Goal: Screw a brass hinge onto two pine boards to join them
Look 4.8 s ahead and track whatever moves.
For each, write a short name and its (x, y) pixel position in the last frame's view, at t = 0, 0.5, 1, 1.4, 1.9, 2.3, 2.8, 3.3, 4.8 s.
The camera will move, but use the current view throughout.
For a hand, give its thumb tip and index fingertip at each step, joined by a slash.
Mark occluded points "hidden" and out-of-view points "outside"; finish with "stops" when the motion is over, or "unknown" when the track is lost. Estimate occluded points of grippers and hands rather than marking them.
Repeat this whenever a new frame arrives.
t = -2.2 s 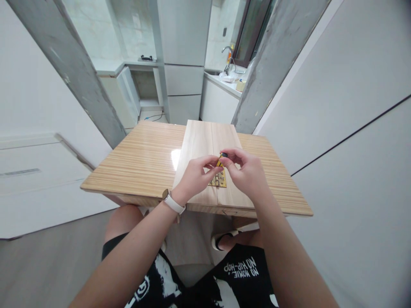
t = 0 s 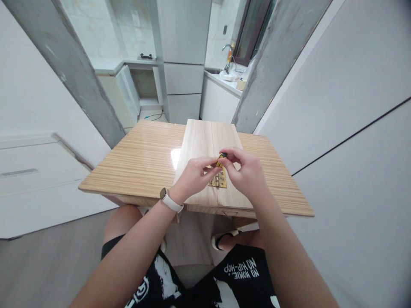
yellow and black screwdriver: (220, 160) (222, 160) (221, 159) (222, 159) (223, 159) (222, 158) (220, 160) (222, 159) (242, 151)
left hand: (221, 169)/(226, 164) (221, 169)/(226, 165) (220, 168)/(222, 165) (221, 168)/(224, 167) (222, 168)/(224, 169) (221, 169)/(223, 170) (220, 170)/(223, 169) (222, 169)/(226, 166) (196, 177)/(199, 170)
right hand: (222, 159)/(219, 155) (221, 160)/(221, 157) (221, 160)/(220, 157) (220, 159)/(221, 158) (219, 158)/(222, 160) (217, 160)/(220, 160) (218, 162)/(217, 162) (217, 163)/(219, 160) (246, 150)/(249, 151)

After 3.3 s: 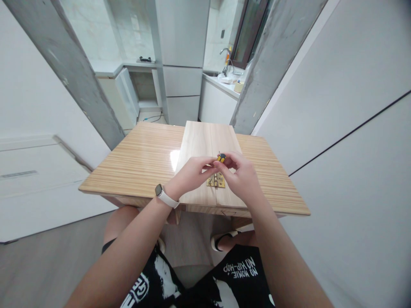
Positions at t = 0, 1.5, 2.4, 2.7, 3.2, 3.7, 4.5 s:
yellow and black screwdriver: (220, 160) (240, 152) (260, 167) (270, 171) (270, 173) (267, 174) (244, 168)
small metal screw: (219, 152) (219, 152) (223, 156) (226, 154) hidden hidden (225, 182)
left hand: (221, 170)/(224, 167) (196, 177)/(198, 171) (219, 156)/(221, 158) (221, 157)/(226, 154) (223, 179)/(227, 180) (221, 182)/(226, 184) (220, 184)/(226, 183)
right hand: (216, 163)/(217, 161) (244, 151)/(247, 152) (270, 168)/(272, 169) (284, 171)/(283, 171) (284, 172)/(284, 172) (279, 172)/(281, 171) (248, 165)/(246, 157)

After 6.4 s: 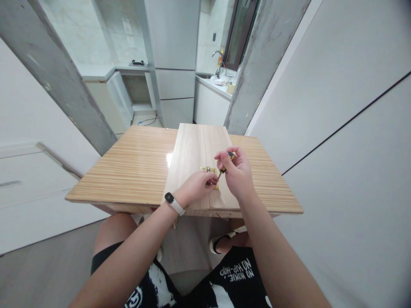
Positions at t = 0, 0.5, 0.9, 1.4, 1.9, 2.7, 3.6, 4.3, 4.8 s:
left hand: (213, 185)/(217, 186) (214, 185)/(216, 186) (214, 185)/(218, 185) (215, 183)/(220, 182) (221, 174)/(220, 167) (224, 169)/(224, 166) (226, 171)/(223, 170) (222, 174)/(222, 168) (224, 173)/(224, 172)
right hand: (223, 152)/(226, 155) (225, 152)/(224, 158) (230, 149)/(215, 155) (226, 150)/(221, 153) (221, 152)/(218, 154) (224, 158)/(217, 152) (215, 159)/(224, 162) (221, 162)/(221, 157) (219, 163)/(222, 155)

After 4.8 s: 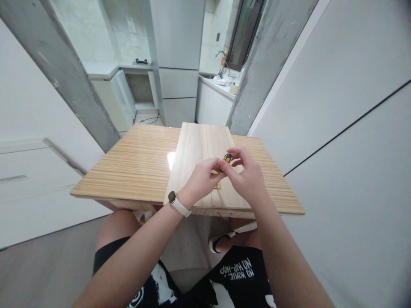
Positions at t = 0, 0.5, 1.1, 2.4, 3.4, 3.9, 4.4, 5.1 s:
right hand: (222, 161)/(226, 153) (227, 162)/(223, 156) (222, 162)/(230, 160) (227, 163)/(219, 155) (226, 162)/(220, 155) (221, 163)/(227, 164) (225, 162)/(219, 154) (222, 162)/(230, 164)

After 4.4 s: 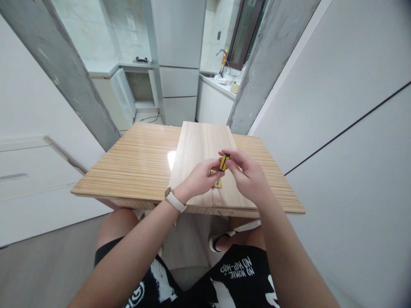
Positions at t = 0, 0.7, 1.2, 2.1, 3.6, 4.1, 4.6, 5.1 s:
yellow and black screwdriver: (223, 163) (229, 161) (222, 163) (224, 164) (230, 164) (227, 165) (227, 166) (232, 162)
right hand: (227, 162)/(221, 153) (224, 161)/(232, 163) (226, 160)/(222, 151) (224, 164)/(222, 157) (224, 162)/(231, 166) (229, 162)/(225, 153) (226, 162)/(231, 164) (227, 159)/(233, 160)

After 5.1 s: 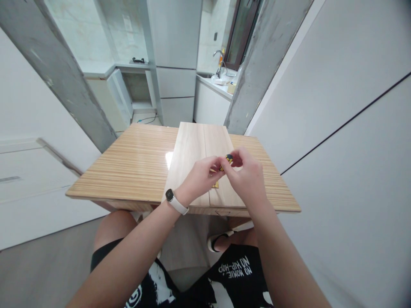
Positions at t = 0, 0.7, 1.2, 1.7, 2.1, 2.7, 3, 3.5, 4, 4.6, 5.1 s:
yellow and black screwdriver: (227, 162) (223, 165) (229, 162) (219, 164) stops
right hand: (222, 159)/(228, 159) (225, 160)/(226, 158) (223, 158)/(232, 164) (224, 161)/(219, 157) (222, 162)/(227, 163) (219, 161)/(220, 155) (224, 162)/(216, 156) (216, 161)/(215, 160) (223, 163)/(214, 153) (219, 162)/(223, 164) (219, 163)/(220, 157)

